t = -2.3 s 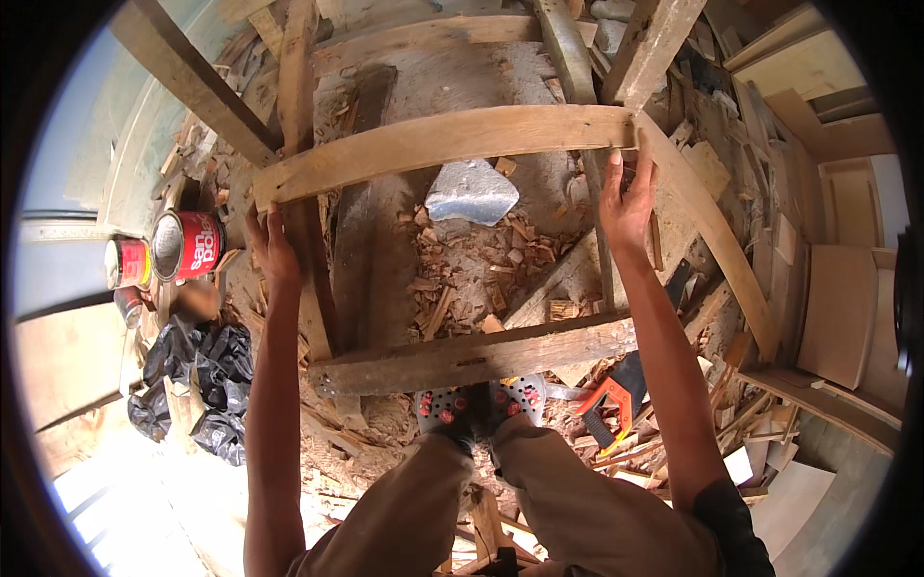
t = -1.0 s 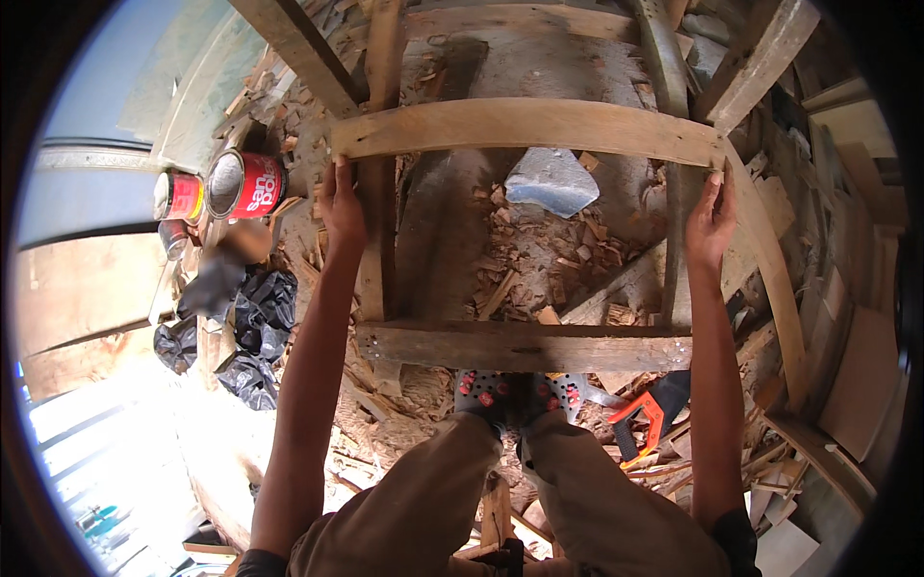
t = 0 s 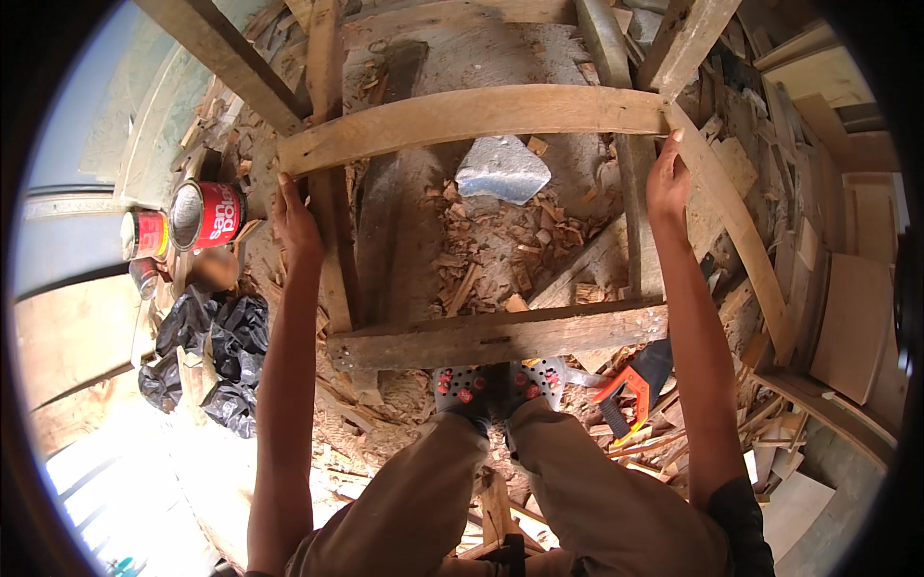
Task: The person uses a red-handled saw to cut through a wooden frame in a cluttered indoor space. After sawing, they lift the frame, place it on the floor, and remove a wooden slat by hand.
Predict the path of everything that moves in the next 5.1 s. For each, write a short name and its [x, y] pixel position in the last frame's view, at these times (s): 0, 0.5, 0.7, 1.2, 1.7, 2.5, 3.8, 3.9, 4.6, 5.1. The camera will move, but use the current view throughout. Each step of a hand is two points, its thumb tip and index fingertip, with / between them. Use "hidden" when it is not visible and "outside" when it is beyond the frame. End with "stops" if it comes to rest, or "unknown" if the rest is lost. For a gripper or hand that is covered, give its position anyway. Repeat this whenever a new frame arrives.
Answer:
hand saw with red-orange handle: [645, 371] [645, 371] [645, 371] [645, 371] [645, 371] [645, 371] [645, 371] [645, 371] [645, 371] [665, 343]
left hand: [282, 178]/[291, 171] [282, 178]/[297, 168] [288, 175]/[299, 165] [280, 175]/[294, 169] [285, 174]/[304, 170] [289, 171]/[301, 167] [454, 298]/[455, 288] [453, 298]/[453, 289] [655, 537]/[675, 502] outside/[537, 565]
right hand: [674, 131]/[662, 138] [674, 130]/[666, 134] [676, 133]/[667, 131] [670, 129]/[662, 127] [674, 134]/[667, 123] [671, 133]/[660, 126] [565, 310]/[574, 296] [571, 316]/[582, 304] [646, 437]/[648, 432] [616, 377]/[625, 362]

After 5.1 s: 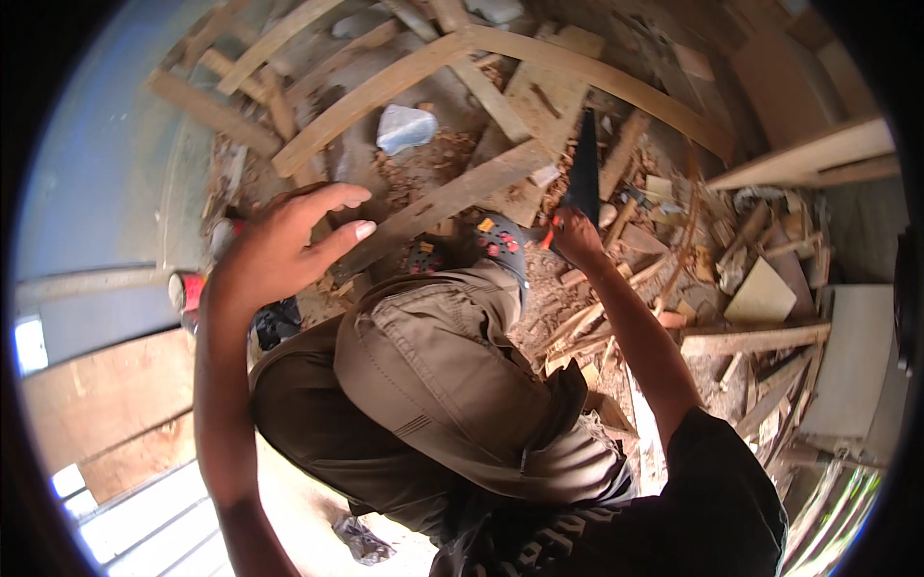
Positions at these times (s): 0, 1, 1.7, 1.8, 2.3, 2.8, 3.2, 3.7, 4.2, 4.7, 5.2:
machete with wooden handle: [544, 236] [544, 236] [558, 248] [557, 240] [560, 197] [490, 100] [415, 76] [343, 168] [312, 205] stops
hand saw with red-orange handle: [580, 180] [508, 187] stops
left hand: [373, 224]/[370, 193] [298, 285]/[297, 267] [302, 277]/[299, 259] [302, 270]/[302, 254] [342, 198]/[337, 191] [298, 147]/[296, 153] [269, 174]/[272, 189] [281, 136]/[279, 165] [285, 154]/[284, 167] [288, 152]/[293, 166] [288, 153]/[296, 166]
right hand: [559, 227]/[560, 212] [573, 241]/[577, 215] [586, 249]/[586, 229] [591, 243]/[592, 227] [592, 231]/[595, 204] [517, 179]/[527, 171] [482, 120]/[494, 109] [428, 178]/[422, 195] [345, 210]/[336, 232] stops

